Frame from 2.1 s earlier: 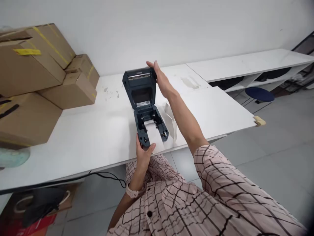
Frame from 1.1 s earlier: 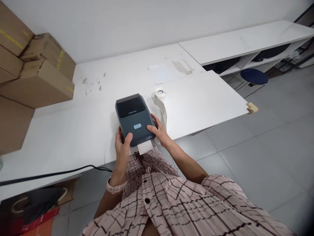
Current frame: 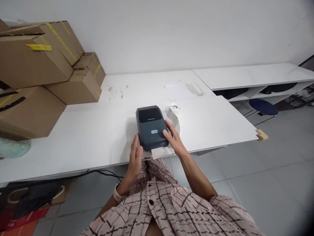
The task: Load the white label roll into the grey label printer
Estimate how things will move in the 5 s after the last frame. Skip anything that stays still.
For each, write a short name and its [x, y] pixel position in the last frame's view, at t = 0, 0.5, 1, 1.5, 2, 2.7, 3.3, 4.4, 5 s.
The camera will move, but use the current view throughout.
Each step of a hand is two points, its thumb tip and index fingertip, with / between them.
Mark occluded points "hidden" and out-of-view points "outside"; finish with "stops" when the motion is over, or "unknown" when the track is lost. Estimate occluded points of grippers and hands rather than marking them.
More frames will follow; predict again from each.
grey label printer: [152, 127] [149, 117] [149, 113] [148, 114] [148, 114] [149, 114] [148, 107] [148, 111] [147, 113]
small white label roll: [158, 153] [158, 153] [150, 127] [171, 126] [183, 120] stops
large white label roll: [174, 111] [174, 111] [174, 111] [174, 111] [174, 111] [169, 109] [150, 122] [148, 123] [158, 157]
left hand: [140, 146]/[137, 135] [142, 128]/[137, 121] [144, 128]/[137, 116] [141, 130]/[137, 116] [141, 129]/[138, 117] [141, 130]/[136, 116] [141, 130]/[135, 116] [143, 127]/[137, 117] [151, 142]/[138, 132]
right hand: [163, 131]/[165, 120] [159, 97]/[164, 85] [152, 118]/[147, 119] [175, 133]/[164, 122] [184, 124]/[182, 114] [171, 105]/[170, 96] [148, 129]/[134, 114] [151, 146]/[147, 138] [164, 67]/[153, 69]

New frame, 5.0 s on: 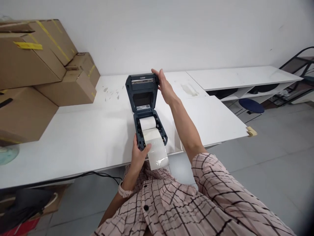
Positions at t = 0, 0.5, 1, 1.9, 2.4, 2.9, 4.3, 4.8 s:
grey label printer: [146, 113] [150, 126] [150, 125] [149, 126] [149, 127] [150, 127] [148, 114] [147, 113]
large white label roll: [148, 123] [148, 123] [148, 123] [148, 123] [148, 123] [148, 123] [159, 114] [171, 108]
left hand: [150, 142]/[136, 132] [140, 137]/[131, 131] [144, 137]/[138, 129] [146, 155]/[146, 161] [147, 148]/[136, 135] [135, 141]/[134, 128] [139, 130]/[136, 121] [138, 130]/[136, 121]

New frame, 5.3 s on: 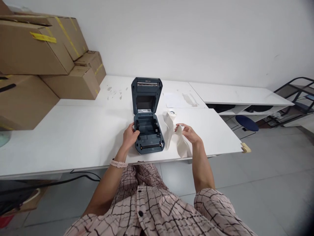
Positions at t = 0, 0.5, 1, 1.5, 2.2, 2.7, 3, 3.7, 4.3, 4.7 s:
grey label printer: [147, 116] [149, 116] [148, 115] [148, 115] [148, 116] [149, 115] [149, 115] [149, 120] [149, 131] [149, 131]
small white label roll: [180, 130] [147, 132] [145, 134] [148, 133] [148, 134] [148, 134] [148, 134] [153, 159] stops
left hand: [137, 132]/[135, 123] [138, 132]/[136, 123] [142, 131]/[137, 120] [144, 130]/[136, 119] [144, 130]/[138, 120] [145, 130]/[137, 121] [145, 130]/[137, 120] [150, 155]/[135, 140] [143, 142]/[137, 133] [142, 153]/[139, 155]
right hand: [181, 133]/[176, 126] [146, 132]/[140, 126] [151, 153]/[145, 147] [151, 165]/[146, 148] [156, 154]/[148, 150] [156, 156]/[148, 150] [154, 161]/[147, 149] [171, 86]/[158, 82] [158, 137]/[161, 128] [158, 137]/[161, 128]

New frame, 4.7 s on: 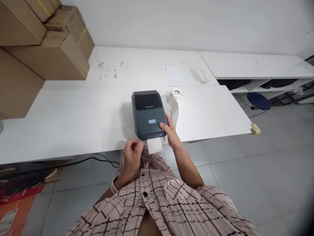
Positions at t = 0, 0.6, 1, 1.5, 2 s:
grey label printer: [149, 115] [149, 114] [150, 114] [148, 98] [148, 97]
small white label roll: [155, 146] [155, 146] [155, 146] [155, 146] [147, 119]
left hand: [143, 139]/[140, 140] [146, 142]/[143, 152] [136, 131]/[134, 118] [142, 113]/[133, 103] [137, 116]/[132, 101]
right hand: [160, 121]/[163, 110] [153, 128]/[151, 116] [161, 128]/[164, 113] [164, 77]/[169, 54] [145, 116]/[141, 115]

